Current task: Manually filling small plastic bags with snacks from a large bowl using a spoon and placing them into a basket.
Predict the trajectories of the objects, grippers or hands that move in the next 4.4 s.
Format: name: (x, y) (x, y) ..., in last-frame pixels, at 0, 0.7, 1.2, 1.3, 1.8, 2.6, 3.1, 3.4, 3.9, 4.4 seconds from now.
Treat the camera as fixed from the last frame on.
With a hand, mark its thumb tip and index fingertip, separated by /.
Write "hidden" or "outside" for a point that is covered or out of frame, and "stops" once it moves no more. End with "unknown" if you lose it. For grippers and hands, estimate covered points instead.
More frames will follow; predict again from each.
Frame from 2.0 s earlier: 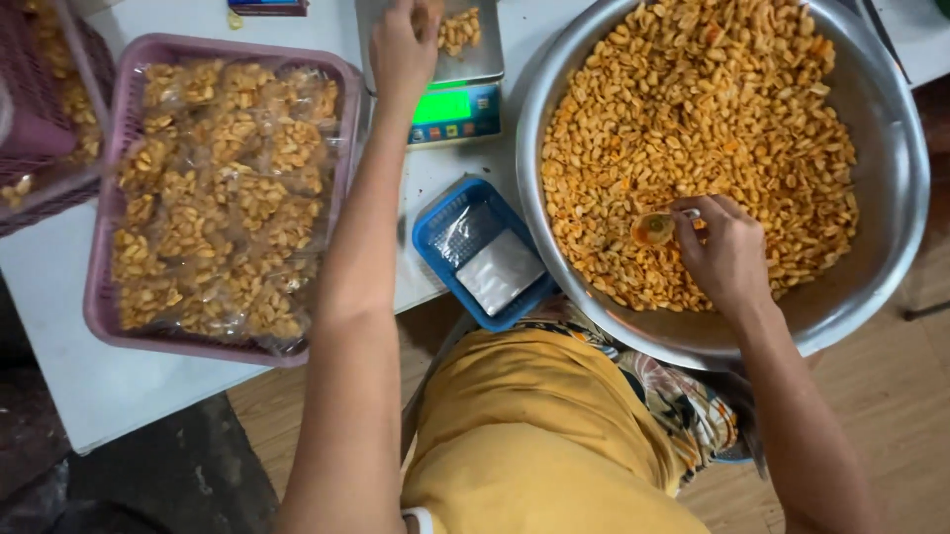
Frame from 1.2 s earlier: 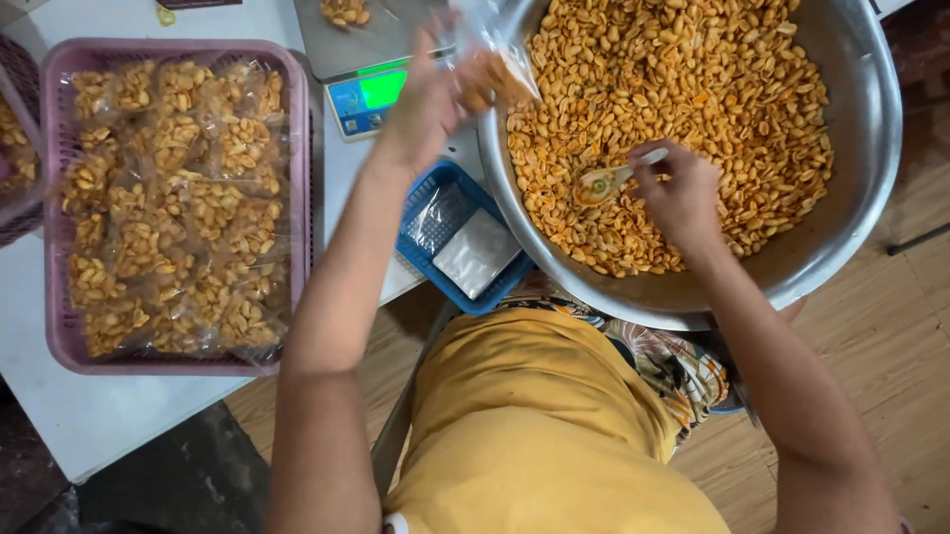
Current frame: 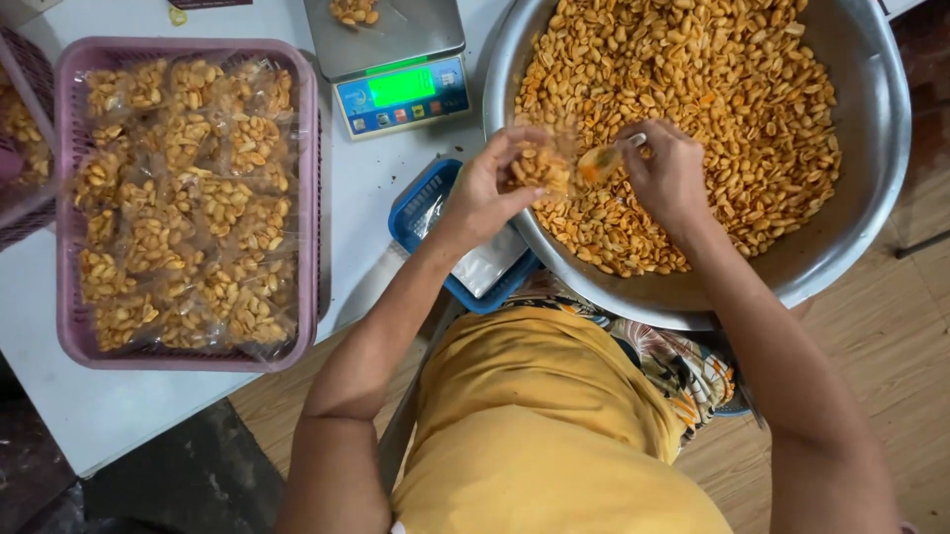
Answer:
white plastic spoon: (609, 157) (632, 152) (646, 136) (651, 128) (608, 155) (647, 194) (620, 210) (649, 10) (580, 139) (663, 115)
small clear snack bag: (540, 166) (560, 172) (555, 183) (566, 184) (526, 172) (494, 143) hidden hidden hidden hidden
small clear snack bag: hidden hidden hidden hidden hidden hidden hidden hidden (442, 204) (541, 169)
left hand: (542, 197)/(544, 135) (561, 201)/(565, 136) (559, 212)/(559, 150) (566, 205)/(566, 143) (532, 196)/(525, 135) (486, 150)/(484, 148) (231, 118)/(202, 97) (487, 230)/(454, 202) (435, 204)/(444, 196) (549, 189)/(538, 182)
right hand: (625, 146)/(620, 139) (651, 141)/(644, 135) (678, 120)/(674, 116) (679, 118)/(673, 112) (638, 139)/(634, 133) (668, 167)/(657, 180) (627, 193)/(638, 214) (652, 1)/(650, 1) (581, 138)/(577, 135) (674, 100)/(680, 87)

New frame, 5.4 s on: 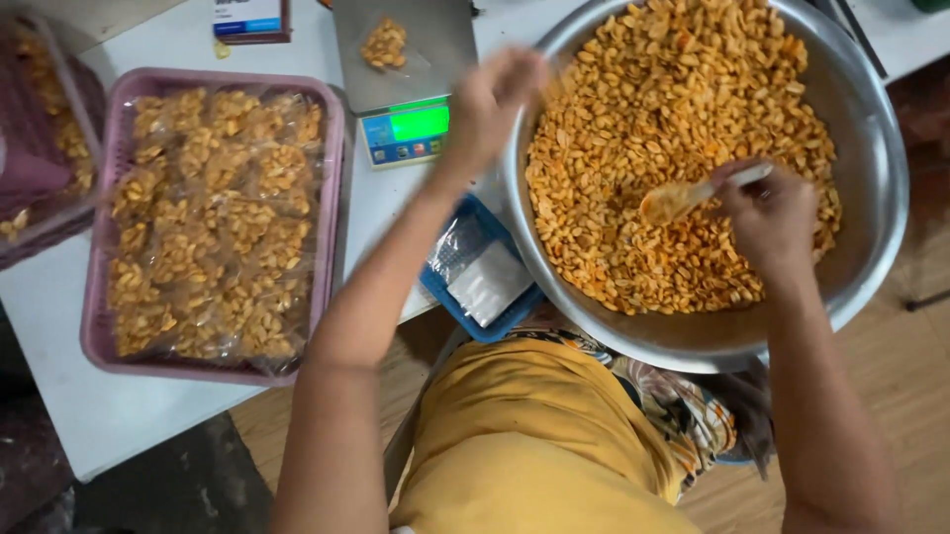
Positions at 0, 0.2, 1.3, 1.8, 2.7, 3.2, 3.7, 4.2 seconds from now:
white plastic spoon: (695, 193) (654, 225) (710, 179) (708, 178) (638, 173) (611, 231) (651, 218) (687, 173)
small clear snack bag: (384, 44) (384, 44) (598, 226) (606, 233) hidden hidden hidden hidden
small clear snack bag: (546, 82) (468, 31) (453, 46) stops
small clear snack bag: hidden hidden hidden hidden hidden (466, 262) (460, 239) (579, 219)
left hand: (538, 67)/(546, 76) (477, 32)/(475, 33) (603, 254)/(613, 194) (609, 262)/(617, 206) (437, 245)/(427, 222) (468, 251)/(467, 257) (454, 235)/(466, 237) (576, 236)/(576, 229)
right hand: (722, 183)/(713, 179) (683, 211)/(676, 201) (737, 161)/(736, 164) (754, 159)/(760, 158) (653, 154)/(664, 163) (620, 226)/(613, 221) (659, 204)/(664, 200) (712, 157)/(709, 156)

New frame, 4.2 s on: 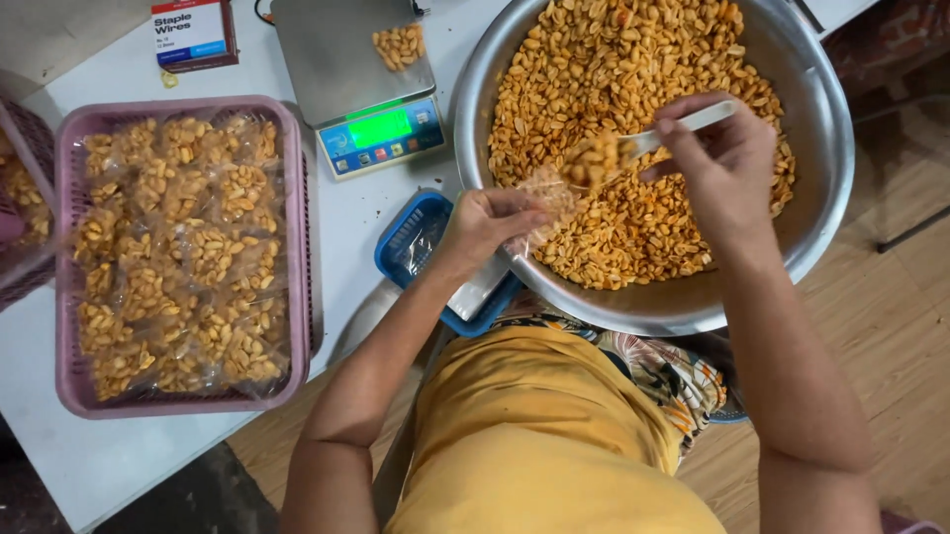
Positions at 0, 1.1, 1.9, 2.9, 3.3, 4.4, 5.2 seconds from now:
white plastic spoon: (638, 144) (666, 134) (662, 175) (622, 168) (554, 76) (598, 163) (656, 146)
small clear snack bag: (543, 203) (587, 208) (368, 31) (337, 51) stops
left hand: (542, 220)/(542, 213) (589, 226)/(590, 192) (399, 12)/(391, 13) (320, 158)/(314, 122) (456, 252)/(450, 249) (577, 207)/(572, 175) (565, 220)/(578, 187)
right hand: (659, 126)/(656, 125) (690, 115)/(690, 113) (684, 153)/(680, 159) (635, 141)/(643, 161) (566, 76)/(546, 71) (611, 174)/(600, 172) (683, 128)/(687, 126)

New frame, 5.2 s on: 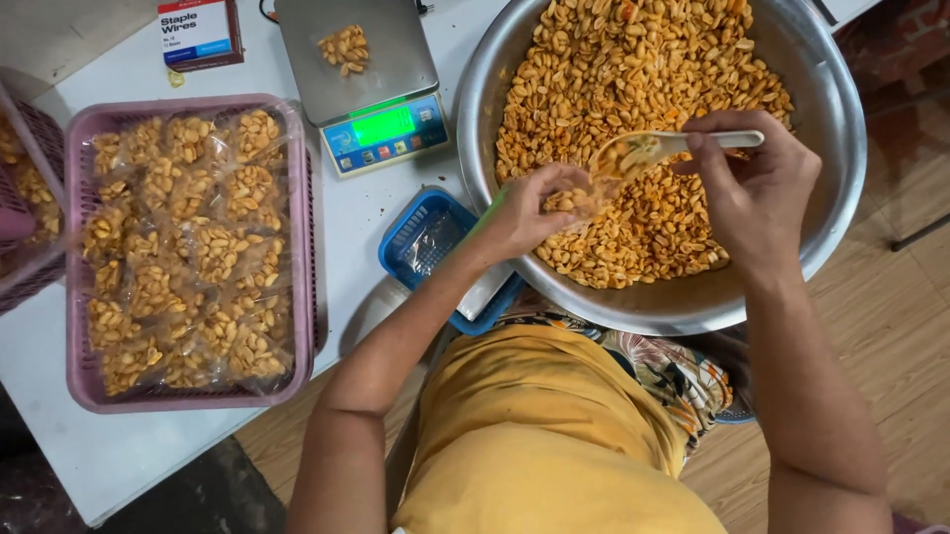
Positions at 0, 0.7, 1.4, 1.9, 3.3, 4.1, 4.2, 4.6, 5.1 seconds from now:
white plastic spoon: (663, 145) (686, 133) (611, 178) (600, 189) (686, 161) (550, 61) (537, 106) (567, 188) (601, 140)
small clear snack bag: (579, 199) (596, 211) (398, 39) stops
small clear snack bag: hidden hidden hidden hidden hidden hidden (455, 256) (457, 243) (552, 205)
left hand: (571, 220)/(584, 187) (589, 196)/(588, 200) (335, 78)/(333, 60) (348, 81)/(344, 57) (338, 124)/(358, 128) (467, 253)/(459, 244) (458, 247)/(455, 249) (471, 234)/(476, 226) (565, 210)/(549, 189)
right hand: (692, 127)/(696, 125) (717, 113)/(716, 118) (625, 172)/(621, 164) (613, 176)/(610, 173) (720, 142)/(730, 145) (568, 69)/(547, 72) (544, 108)/(534, 114) (578, 174)/(576, 169) (622, 137)/(617, 129)

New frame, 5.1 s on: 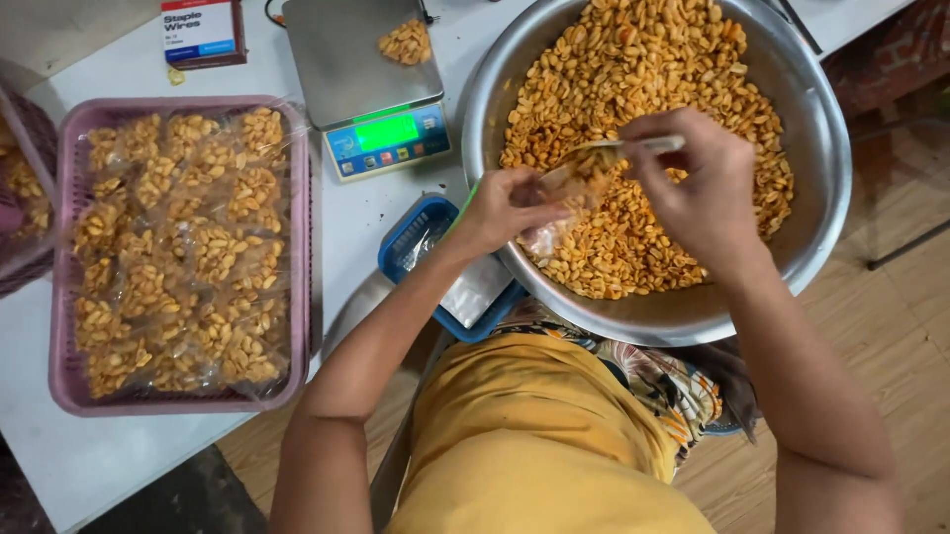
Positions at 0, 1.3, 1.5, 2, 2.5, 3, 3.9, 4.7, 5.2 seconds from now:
white plastic spoon: (609, 150) (688, 143) (655, 150) (718, 145) (646, 218) (637, 221) (593, 214) (613, 173) (688, 151)
small clear snack bag: (557, 212) (577, 196) (601, 190) (602, 216) (368, 46) (344, 54) stops
small clear snack bag: hidden hidden hidden hidden hidden hidden (451, 268) (567, 214) (594, 213)
left hand: (569, 218)/(554, 197) (582, 205)/(584, 193) (589, 212)/(595, 191) (604, 199)/(609, 190) (374, 52)/(376, 47) unknown
right hand: (628, 148)/(625, 140) (716, 129)/(713, 124) (677, 146)/(677, 139) (738, 138)/(737, 132) (655, 211)/(650, 203) (653, 211)/(650, 205) (596, 214)/(591, 208) (638, 175)/(634, 163) (712, 146)/(710, 140)

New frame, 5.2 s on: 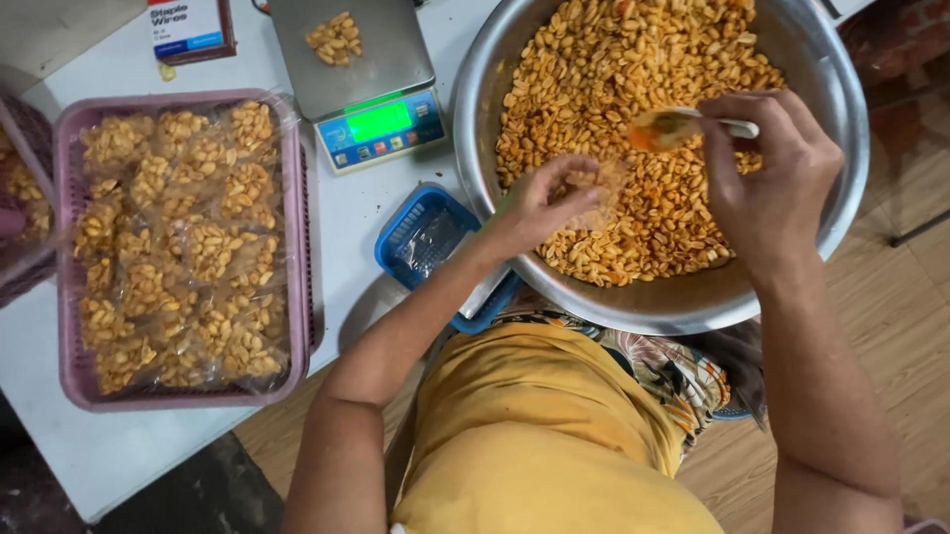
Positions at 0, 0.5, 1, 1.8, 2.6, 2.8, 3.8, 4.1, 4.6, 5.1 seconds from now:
white plastic spoon: (686, 125) (632, 198) (619, 205) (684, 148) (544, 169) (551, 165) (922, 269) outside (622, 189) (644, 170)
small clear snack bag: (334, 39) (334, 39) (336, 42) (597, 195) (102, 321) (97, 318) (102, 325) stops
small clear snack bag: (591, 194) (410, 37) (400, 46) stops
small clear snack bag: hidden hidden hidden hidden hidden hidden hidden (457, 266) (429, 244) (529, 205)
left hand: (594, 200)/(594, 183) (412, 28)/(413, 28) (315, 37)/(305, 26) (598, 229)/(605, 167) (159, 334)/(159, 332) (164, 330)/(159, 329) (473, 266)/(448, 236) (460, 250)/(453, 250) (431, 243)/(439, 224) (531, 222)/(525, 217)
right hand: (711, 118)/(708, 112) (641, 187)/(639, 178) (629, 195)/(625, 191) (719, 139)/(714, 137) (537, 184)/(540, 170) (547, 176)/(551, 172) (866, 261)/(869, 255) (947, 307)/(937, 285) (612, 205)/(623, 216) (663, 154)/(656, 157)

